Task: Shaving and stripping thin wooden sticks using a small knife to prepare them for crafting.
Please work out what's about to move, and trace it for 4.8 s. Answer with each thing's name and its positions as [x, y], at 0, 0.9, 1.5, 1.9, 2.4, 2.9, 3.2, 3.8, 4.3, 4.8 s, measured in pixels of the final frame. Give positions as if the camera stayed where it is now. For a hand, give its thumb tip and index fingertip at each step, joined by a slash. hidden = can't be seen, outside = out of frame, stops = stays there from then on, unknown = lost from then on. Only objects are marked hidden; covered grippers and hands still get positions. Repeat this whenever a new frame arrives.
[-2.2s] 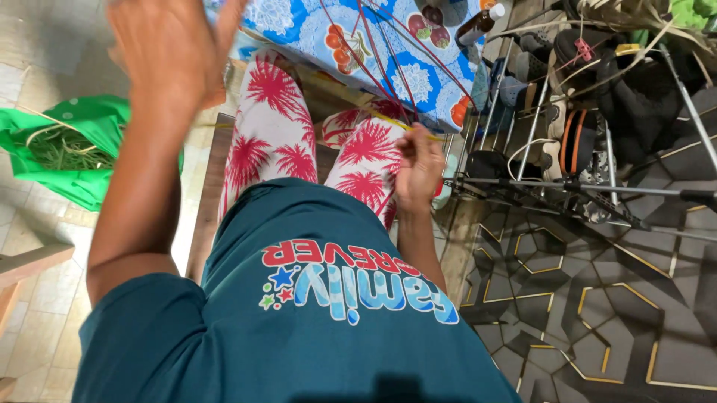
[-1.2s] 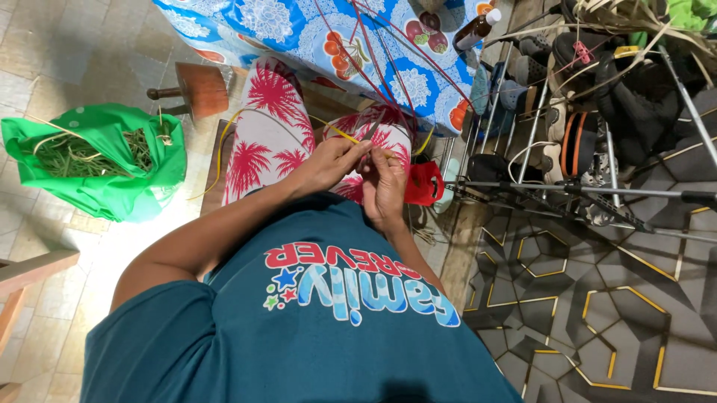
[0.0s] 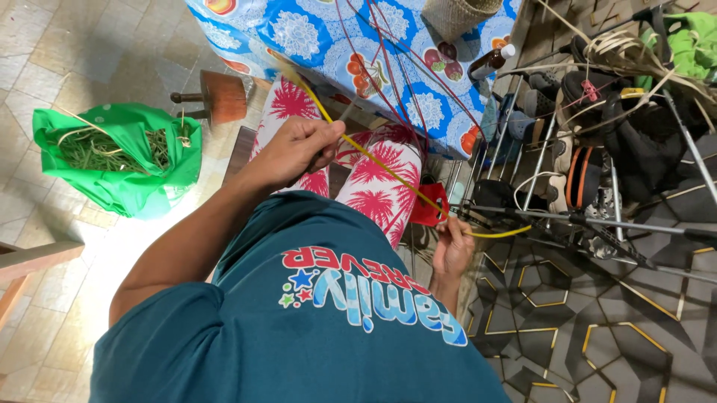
small knife: [339, 120] [277, 93] [221, 38] [348, 191] [329, 174] [306, 155] [257, 104] [336, 191] [296, 161] [347, 171]
thin yellow strip: [379, 163] [360, 163] [356, 159] [364, 130] [357, 151] [372, 165] [377, 155] [349, 157] [362, 168] [394, 132]
left hand: [342, 122]/[329, 157] [287, 81]/[275, 118] [222, 46]/[234, 29] [355, 198]/[341, 202] [381, 185]/[357, 197] [354, 127]/[333, 145] [291, 59]/[274, 85] [381, 174]/[355, 192] [345, 122]/[318, 143] [344, 138]/[322, 158]
right hand: [454, 217]/[453, 222] [444, 231]/[445, 236] [420, 205]/[420, 211] [408, 195]/[413, 194] [372, 198]/[374, 198] [403, 207]/[409, 205] [447, 218]/[448, 219] [375, 187]/[377, 185] [393, 211]/[397, 208] [431, 192]/[426, 197]

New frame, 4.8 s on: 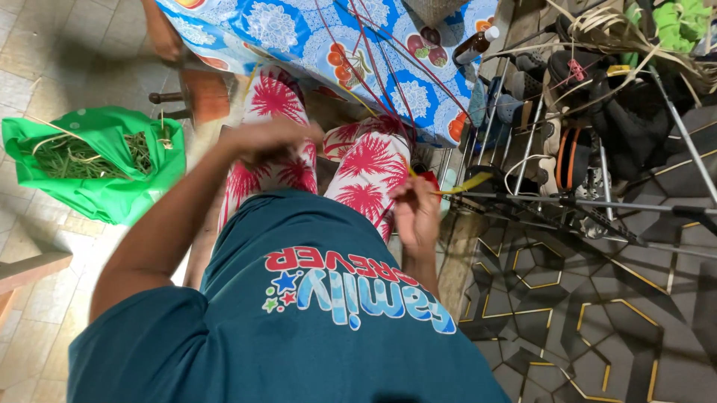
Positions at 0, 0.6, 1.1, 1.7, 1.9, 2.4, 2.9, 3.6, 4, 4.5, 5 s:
small knife: [332, 163] [381, 170] [336, 158] [347, 135] [358, 146] [360, 160] [349, 139] [350, 168] [350, 181] [365, 178] [335, 153]
thin yellow strip: [379, 121] [363, 149] [366, 143] [356, 144] [353, 139] [344, 132] [357, 155] [396, 184] [371, 178] [338, 138] [345, 165]
left hand: [327, 130]/[306, 151] [386, 177]/[374, 193] [365, 131]/[346, 156] [353, 141]/[330, 160] [366, 154]/[342, 167] [367, 166]/[349, 182] [355, 144]/[331, 169] [299, 79]/[283, 121] [366, 199]/[339, 201] [369, 187]/[337, 198] [346, 146]/[315, 174]
right hand: [419, 180]/[414, 185] [390, 178]/[384, 183] [427, 198]/[428, 206] [449, 216]/[479, 214] [418, 187]/[423, 177] [364, 171]/[363, 172] [381, 179]/[381, 183] [400, 195]/[399, 199] [377, 189]/[377, 190] [366, 190]/[365, 197] [373, 197]/[372, 203]

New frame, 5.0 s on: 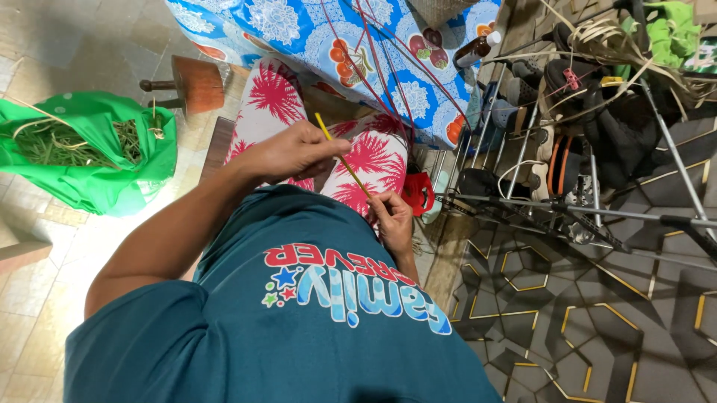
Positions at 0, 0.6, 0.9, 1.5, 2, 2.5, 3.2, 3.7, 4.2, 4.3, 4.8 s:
small knife: [336, 151] [340, 172] [341, 180] [363, 168] [352, 170] [341, 172] [345, 158] [286, 94] [348, 177] [361, 192] [354, 183]
thin yellow strip: [345, 163] [403, 186] [394, 131] [345, 144] [366, 187] [359, 195] [353, 172] [335, 154] [360, 194] [327, 144] [364, 194]
left hand: [348, 145]/[315, 172] [255, 48]/[247, 90] [355, 196]/[324, 197] [368, 177]/[334, 192] [315, 94]/[296, 134] [354, 190]/[360, 180] [345, 173]/[347, 161] [275, 104]/[280, 101] [349, 194]/[362, 179] [356, 205]/[365, 193] [353, 195]/[354, 185]
right hand: [371, 197]/[369, 202] [408, 207]/[407, 214] [387, 189]/[385, 192] [367, 196]/[366, 200] [382, 200]/[380, 202] [367, 209]/[367, 208] [370, 203]/[368, 205] [383, 214]/[380, 218] [365, 203]/[368, 205] stops

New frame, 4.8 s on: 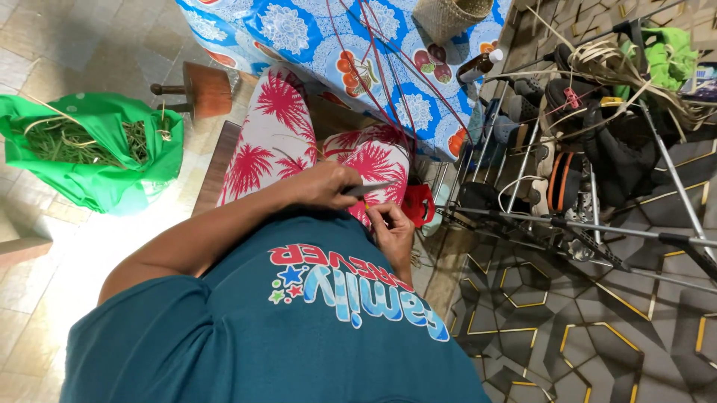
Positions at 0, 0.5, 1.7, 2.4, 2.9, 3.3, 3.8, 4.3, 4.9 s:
small knife: [354, 191] [306, 129] hidden [225, 81] [355, 192] [346, 176] [299, 126] [237, 88] [366, 197]
thin yellow strip: [364, 203] [346, 176] [351, 155] [364, 157] [326, 150] [350, 189] [339, 178] [410, 152] [331, 157]
left hand: [353, 203]/[355, 193] [313, 145]/[313, 132] [367, 173]/[333, 189] [244, 31]/[235, 60] [354, 204]/[354, 202] [343, 192]/[342, 186] [300, 150]/[296, 144] [255, 107]/[247, 113] [363, 208]/[336, 216]
right hand: [368, 208]/[369, 212] [370, 216]/[372, 220] [368, 192]/[366, 196] [388, 216]/[385, 219] [360, 205]/[361, 205] [364, 208]/[364, 210] [373, 216]/[371, 218] [431, 219]/[429, 224] [363, 211]/[363, 210]

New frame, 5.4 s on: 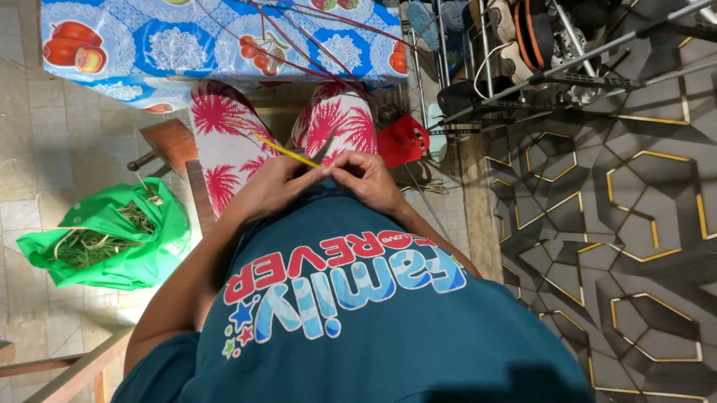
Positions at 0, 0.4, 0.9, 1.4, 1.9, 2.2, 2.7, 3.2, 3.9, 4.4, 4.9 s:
small knife: [317, 159] [243, 158] [100, 157] [311, 166] [183, 155] [153, 139] [307, 170] [303, 158] [319, 156] [311, 161] [302, 166]
thin yellow strip: [280, 149] [308, 156] [394, 163] [276, 147] [307, 155] [301, 145] [306, 145] [157, 151] [296, 147] [289, 146] [334, 165]
left hand: [325, 167]/[308, 185] [283, 144]/[272, 183] [79, 117]/[126, 157] [324, 182]/[319, 171] [218, 149]/[208, 150] [184, 130]/[182, 140] [319, 180]/[301, 191] [300, 171]/[300, 178] [324, 167]/[306, 190] [222, 136]/[222, 182] [315, 178]/[320, 155]
right hand: [330, 168]/[328, 169] [343, 166]/[344, 168] [393, 148]/[394, 155] [338, 173]/[340, 174] [398, 157]/[397, 159] [411, 152]/[411, 158] [346, 173]/[346, 173] [349, 169]/[348, 169] [330, 172]/[328, 174] [380, 148]/[378, 150] [351, 172]/[349, 171]

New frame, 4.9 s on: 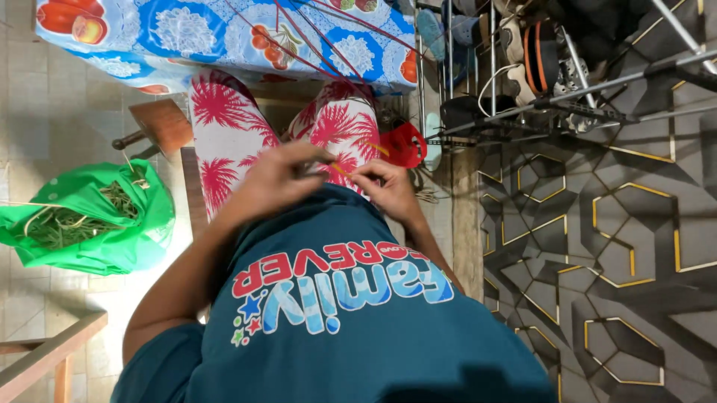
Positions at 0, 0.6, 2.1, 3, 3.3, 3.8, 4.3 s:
small knife: [308, 167] [317, 163] [307, 160] [306, 152] [330, 169] [324, 169] [221, 129]
thin yellow strip: [338, 169] [307, 133] [331, 170] [337, 171] [343, 169] [335, 176] [316, 143]
left hand: [320, 181]/[327, 158] [324, 183]/[319, 171] [325, 173]/[313, 175] [321, 170]/[314, 173] [337, 183]/[335, 174] [332, 181]/[327, 177] [250, 137]/[256, 135]
right hand: [353, 177]/[352, 176] [353, 182]/[354, 184] [363, 174]/[364, 178] [389, 152]/[384, 144] [346, 173]/[339, 172] [342, 176]/[337, 173] [377, 163]/[375, 160]

